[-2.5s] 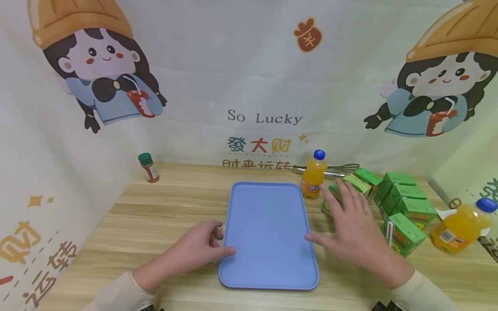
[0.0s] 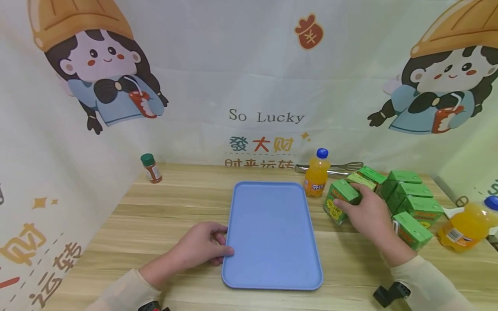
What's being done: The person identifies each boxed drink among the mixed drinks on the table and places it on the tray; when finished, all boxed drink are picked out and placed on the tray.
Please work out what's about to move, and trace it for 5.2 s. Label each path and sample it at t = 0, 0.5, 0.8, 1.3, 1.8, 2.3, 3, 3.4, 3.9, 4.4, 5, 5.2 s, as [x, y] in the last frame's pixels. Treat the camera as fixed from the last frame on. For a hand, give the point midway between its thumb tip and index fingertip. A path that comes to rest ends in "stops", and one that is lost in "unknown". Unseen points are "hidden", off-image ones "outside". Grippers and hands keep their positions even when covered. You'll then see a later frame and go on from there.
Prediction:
green drink carton with yellow flowers: [341, 201] [340, 202] [339, 202] [331, 199] [292, 190] [262, 182] [249, 183] stops
right hand: [331, 189] [331, 190] [330, 191] [319, 188] [283, 180] [254, 173] [241, 174] [240, 175] [246, 171] [262, 174] [285, 188] [295, 191]

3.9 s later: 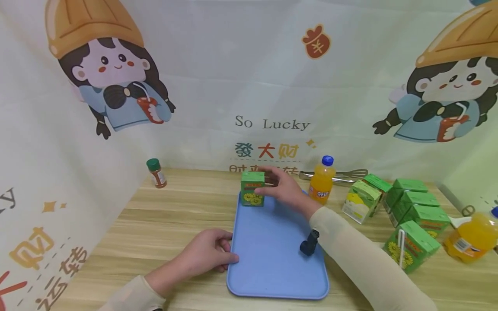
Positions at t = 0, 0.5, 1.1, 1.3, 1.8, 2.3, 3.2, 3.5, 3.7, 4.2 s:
pale green and white drink carton: [361, 201] [361, 201] [361, 201] [361, 201] [361, 201] [361, 201] [361, 201] [361, 201] [361, 201] [372, 204]
right hand: [251, 177] [267, 180] [291, 194] [300, 197] [315, 195] [324, 192] [331, 193] [332, 192] [333, 191] [338, 188]

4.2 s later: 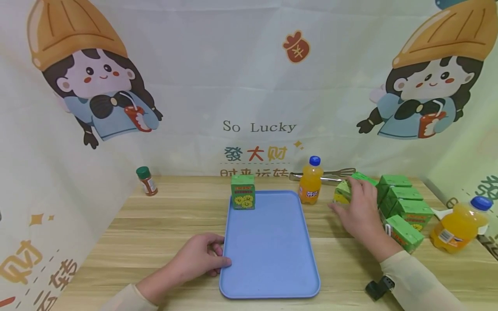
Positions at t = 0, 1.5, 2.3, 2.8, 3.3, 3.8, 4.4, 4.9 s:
pale green and white drink carton: [345, 198] [346, 201] [339, 203] [321, 202] [296, 205] [269, 204] [251, 208] [244, 210]
right hand: [327, 188] [333, 192] [328, 192] [311, 192] [286, 196] [260, 195] [242, 198] [236, 200]

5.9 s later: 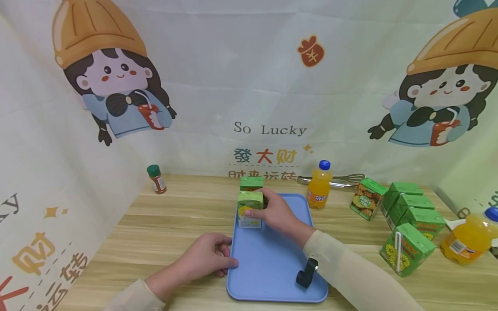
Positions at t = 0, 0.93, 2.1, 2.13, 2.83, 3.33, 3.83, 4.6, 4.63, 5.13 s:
right hand: [241, 199] [241, 198] [243, 188] [244, 188] [252, 196] [274, 195] [297, 193] [318, 188] [318, 188] [326, 187]

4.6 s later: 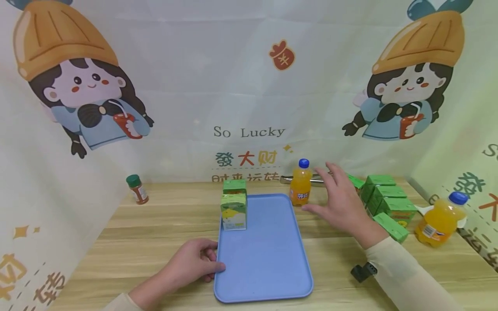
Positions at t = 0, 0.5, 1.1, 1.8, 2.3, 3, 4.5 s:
green drink carton with orange-brown picture: [355, 184] [355, 184] [355, 184] [355, 184] [342, 188] [338, 191] [337, 195]
right hand: [299, 186] [307, 185] [314, 188] [323, 183] [328, 180] [331, 179] [326, 185]

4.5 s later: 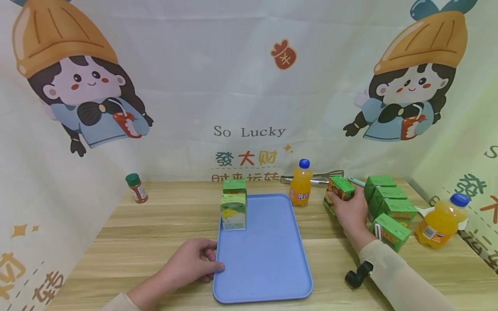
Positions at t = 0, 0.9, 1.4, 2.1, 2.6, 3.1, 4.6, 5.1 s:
green drink carton with orange-brown picture: [338, 196] [327, 198] [313, 200] [287, 213] [267, 223] [250, 229] [235, 231] [234, 232]
right hand: [326, 186] [314, 189] [300, 190] [274, 204] [256, 214] [240, 220] [225, 222] [224, 223]

